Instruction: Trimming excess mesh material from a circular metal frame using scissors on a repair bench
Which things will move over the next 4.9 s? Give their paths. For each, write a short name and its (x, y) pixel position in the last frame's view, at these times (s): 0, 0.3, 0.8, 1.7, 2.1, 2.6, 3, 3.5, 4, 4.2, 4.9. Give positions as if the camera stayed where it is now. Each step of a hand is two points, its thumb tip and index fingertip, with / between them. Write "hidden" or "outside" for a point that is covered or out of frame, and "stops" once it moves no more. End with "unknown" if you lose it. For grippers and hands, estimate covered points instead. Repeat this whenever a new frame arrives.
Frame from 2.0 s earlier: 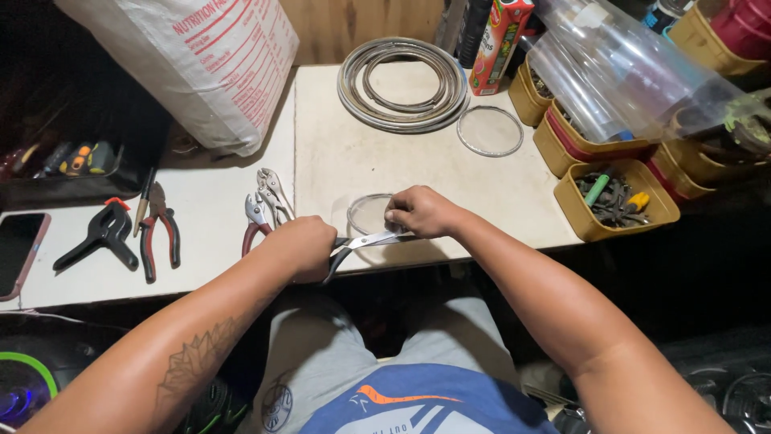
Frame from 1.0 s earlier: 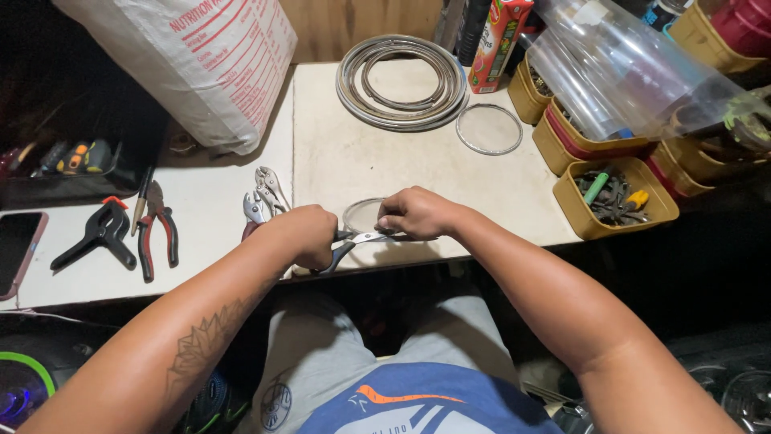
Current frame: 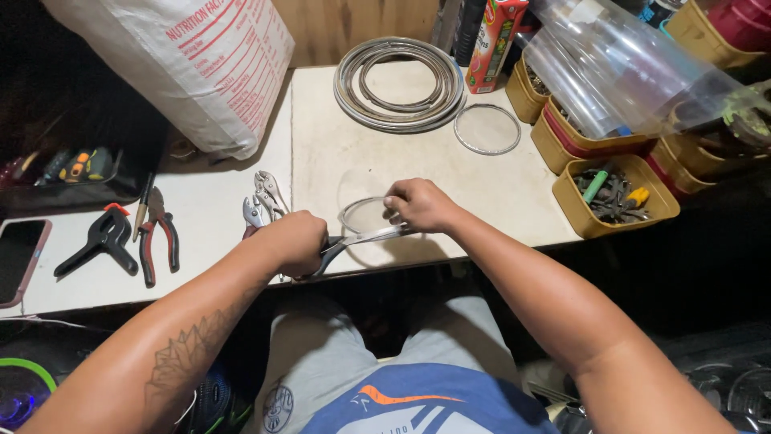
black-handled scissors: (351, 240) (342, 243) (343, 237) (343, 232) (346, 233) (341, 231) (340, 239) (341, 246) (348, 247) (349, 252) (337, 257)
small metal ring frame with mesh: (373, 216) (378, 221) (371, 218) (369, 221) (370, 220) (370, 221) (371, 225) (371, 228) stops
left hand: (310, 258)/(311, 255) (303, 257)/(307, 257) (300, 251)/(303, 249) (302, 241)/(304, 233) (308, 244)/(306, 238) (298, 243)/(298, 235) (300, 269)/(297, 245) (294, 262)/(296, 257) (304, 257)/(304, 255) (304, 263)/(305, 263) (288, 261)/(288, 263)
right hand: (383, 203)/(381, 211) (382, 243)/(384, 233) (377, 226)/(375, 226) (378, 225)/(380, 228) (378, 222)/(380, 225) (383, 223)/(386, 227) (381, 231)/(384, 234) (383, 234)/(388, 239) stops

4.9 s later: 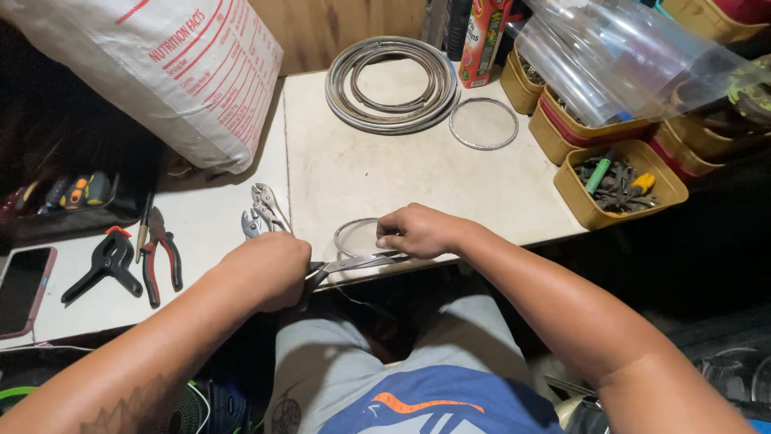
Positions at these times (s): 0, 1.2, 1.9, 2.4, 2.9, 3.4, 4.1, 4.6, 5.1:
black-handled scissors: (337, 266) (339, 269) (340, 256) (344, 248) (345, 250) (352, 255) (355, 272) (338, 268) (355, 259)
small metal ring frame with mesh: (367, 240) (362, 243) (380, 231) (372, 230) (371, 234) (373, 237) (384, 237) (391, 230) (380, 235)
left hand: (289, 275)/(289, 277) (288, 278)/(289, 279) (302, 274)/(305, 270) (299, 266)/(302, 262) (299, 269)/(301, 261) (308, 277)/(308, 272) (313, 299)/(315, 297) (304, 289)/(304, 287) (313, 277)/(317, 273)

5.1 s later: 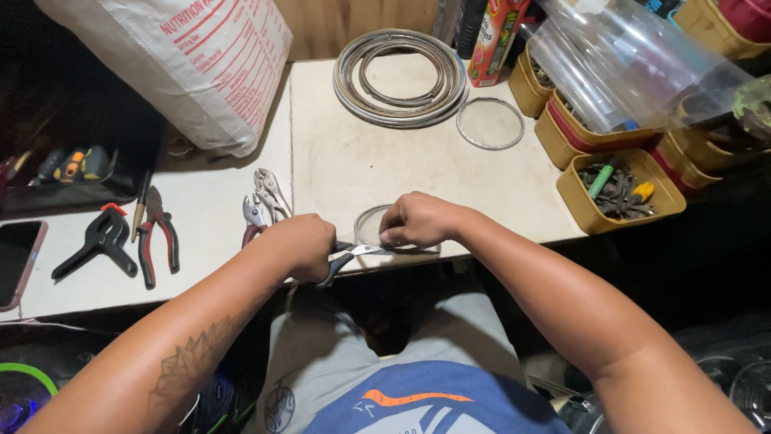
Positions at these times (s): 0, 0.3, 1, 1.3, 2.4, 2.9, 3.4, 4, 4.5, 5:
black-handled scissors: (358, 250) (356, 255) (342, 254) (339, 248) (351, 239) (347, 240) (347, 238) (348, 240) (342, 238) (352, 244)
left hand: (316, 265)/(318, 261) (308, 268)/(310, 266) (299, 268)/(299, 271) (296, 264)/(296, 265) (306, 254)/(308, 252) (306, 256)/(307, 254) (301, 251)/(306, 245) (299, 252)/(300, 251) (295, 256)/(295, 258) (306, 264)/(304, 262)
right hand: (384, 236)/(383, 240) (391, 220)/(388, 228) (393, 248)/(407, 219) (390, 234)/(393, 232) (392, 208)/(393, 213) (393, 235)/(389, 229) (390, 225)/(391, 229) (389, 221)/(392, 224) (390, 206)/(391, 211) (404, 232)/(401, 230)

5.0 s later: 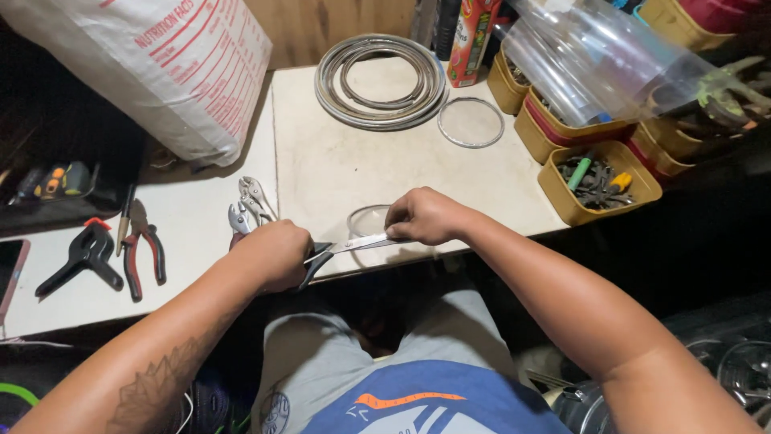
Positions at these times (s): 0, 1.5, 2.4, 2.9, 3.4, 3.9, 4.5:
black-handled scissors: (339, 247) (339, 241) (331, 253) (327, 256) (322, 262) (321, 267) (323, 269)
small metal ring frame with mesh: (379, 223) (366, 225) (369, 233) (367, 237) (369, 239) stops
left hand: (293, 269)/(292, 267) (298, 260)/(296, 249) (284, 269)/(277, 264) (278, 269)/(275, 266) (276, 269)/(271, 271) (271, 274)/(267, 274) (271, 282)/(267, 281)
right hand: (390, 232)/(387, 231) (376, 231)/(384, 232) (383, 239)/(390, 239) (383, 245)/(388, 243) (384, 250)/(386, 246) stops

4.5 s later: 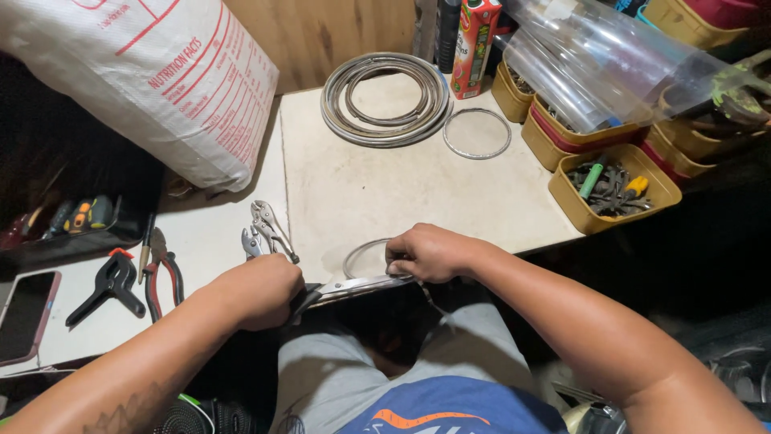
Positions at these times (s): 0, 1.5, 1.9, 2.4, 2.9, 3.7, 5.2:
black-handled scissors: (334, 288) (329, 298) (310, 305) (316, 295) (316, 291) (328, 267) (338, 290)
small metal ring frame with mesh: (377, 262) (383, 244) (382, 239) (378, 241) (369, 238) (363, 242) (385, 246)
clear round plastic sheet: hidden (365, 237) (365, 237) (365, 237) hidden hidden (415, 214)
left hand: (283, 304)/(279, 303) (285, 316)/(283, 314) (267, 331)/(267, 326) (275, 333)/(272, 321) (274, 328)/(271, 317) (279, 283)/(282, 279) (297, 322)/(297, 314)
right hand: (392, 270)/(396, 267) (383, 263)/(383, 257) (385, 281)/(386, 268) (376, 278)/(381, 263) (366, 253)/(368, 252) (367, 248)/(373, 251) (456, 245)/(458, 216)

